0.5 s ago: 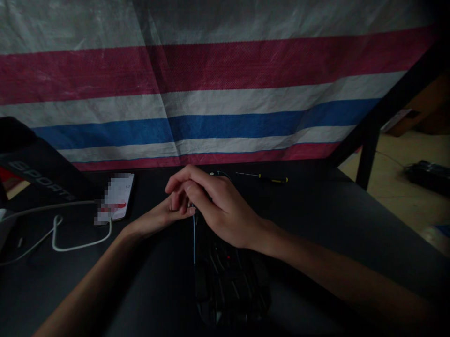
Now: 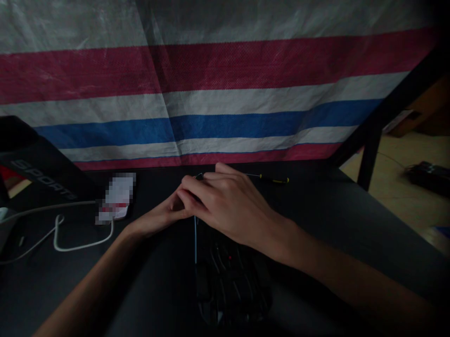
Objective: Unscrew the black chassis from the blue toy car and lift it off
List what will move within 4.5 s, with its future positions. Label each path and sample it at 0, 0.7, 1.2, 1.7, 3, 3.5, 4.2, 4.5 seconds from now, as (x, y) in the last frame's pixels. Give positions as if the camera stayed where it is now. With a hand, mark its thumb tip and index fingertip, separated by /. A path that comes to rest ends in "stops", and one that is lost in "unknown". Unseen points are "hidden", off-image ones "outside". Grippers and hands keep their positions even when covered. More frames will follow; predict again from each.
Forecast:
black-handled screwdriver: hidden (196, 199) (194, 206) (182, 205) (171, 206) (177, 209) (183, 211) (185, 198)
left hand: (196, 209)/(199, 197) (197, 213)/(198, 200) (192, 214)/(199, 195) (193, 217)/(192, 206) (192, 213)/(198, 193) (191, 214)/(194, 201) (193, 215)/(193, 205) (193, 214)/(195, 198)
right hand: (181, 196)/(185, 197) (204, 207)/(187, 218) (201, 209)/(181, 207) (172, 198)/(166, 191) (169, 221)/(163, 213) (167, 212)/(168, 203) (196, 213)/(177, 227) (199, 206)/(180, 216)

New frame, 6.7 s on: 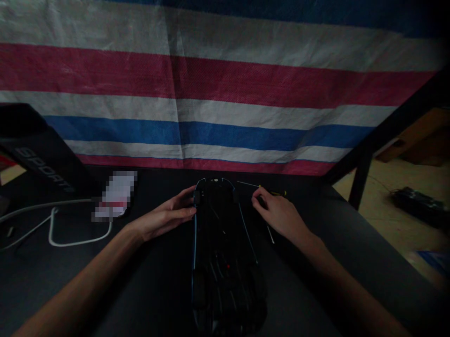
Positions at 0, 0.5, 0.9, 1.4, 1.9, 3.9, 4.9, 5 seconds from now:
black toy car chassis: (224, 253) (224, 253) (224, 257) (230, 256) (226, 260) (272, 239) stops
blue toy car body: (195, 249) (197, 250) (198, 251) (203, 250) (200, 251) hidden (216, 237) (216, 238)
black-handled screwdriver: (266, 217) (269, 229) (269, 229) (269, 229) hidden hidden hidden hidden
left hand: (196, 213)/(201, 188) (197, 209)/(202, 198) (202, 211)/(206, 196) (203, 210)/(206, 192) (202, 212)/(203, 193) unknown
right hand: (253, 201)/(254, 202) (248, 189)/(244, 194) (188, 194)/(202, 178) (194, 193)/(200, 180) (192, 197)/(201, 174) (277, 208)/(266, 203) (278, 210)/(271, 206) (278, 210)/(271, 206)

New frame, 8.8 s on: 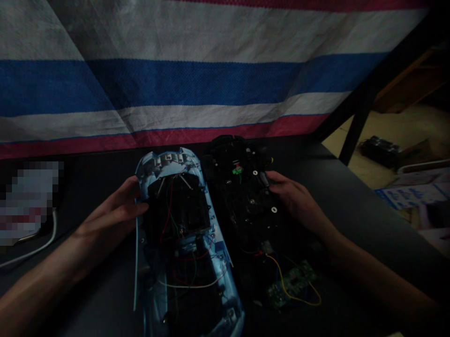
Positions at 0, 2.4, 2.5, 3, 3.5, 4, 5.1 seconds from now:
black toy car chassis: (262, 225) hidden (339, 249) (317, 279) hidden (164, 304) (178, 264)
blue toy car body: (185, 239) (185, 254) (186, 254) (186, 254) (177, 254) (152, 267) (141, 260)
left hand: (150, 199)/(153, 180) (146, 206)/(153, 183) (146, 205)/(153, 183) (146, 205)/(154, 182) (145, 208)/(151, 184) (141, 214)/(147, 185) (144, 216)/(152, 175)

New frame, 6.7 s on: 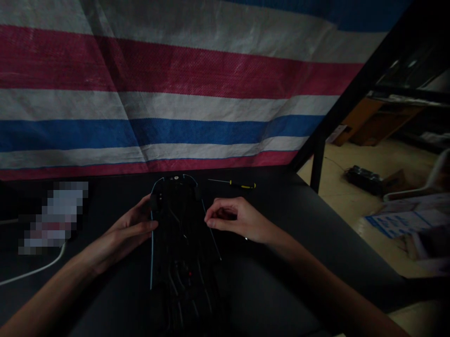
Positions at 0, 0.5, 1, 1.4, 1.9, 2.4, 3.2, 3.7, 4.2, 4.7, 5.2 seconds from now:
black-handled screwdriver: (240, 222) (239, 219) (238, 216) (231, 198) (229, 202) (222, 201) (229, 206) (229, 204) (229, 208) (225, 205) (225, 205)
right hand: (206, 227)/(206, 224) (206, 229)/(205, 224) (225, 209)/(225, 201) (227, 199)/(233, 180) (229, 210)/(241, 188) (215, 210)/(222, 190) (219, 205)/(207, 186) (221, 200)/(205, 188) (217, 205)/(203, 198) (216, 204)/(206, 197) (211, 205)/(213, 200)

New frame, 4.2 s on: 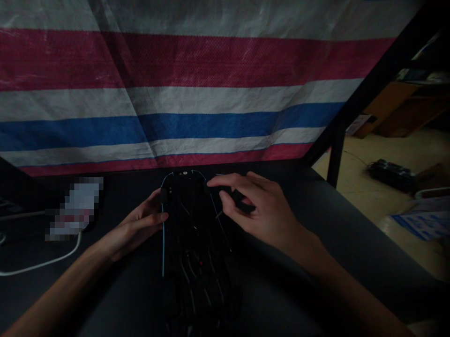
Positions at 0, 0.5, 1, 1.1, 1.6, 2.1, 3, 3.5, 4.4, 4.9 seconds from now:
black-handled screwdriver: (236, 199) (232, 197) (232, 197) (234, 196) (225, 203) (228, 200) (226, 199) (226, 204) (235, 200) (232, 198)
right hand: (224, 196)/(209, 190) (223, 196)/(213, 189) (218, 197)/(219, 192) (227, 194)/(220, 188) (217, 208)/(208, 203) (220, 203)/(216, 197) (213, 198)/(221, 199) (210, 209)/(216, 200) (231, 206)/(224, 199) (223, 205)/(220, 197)

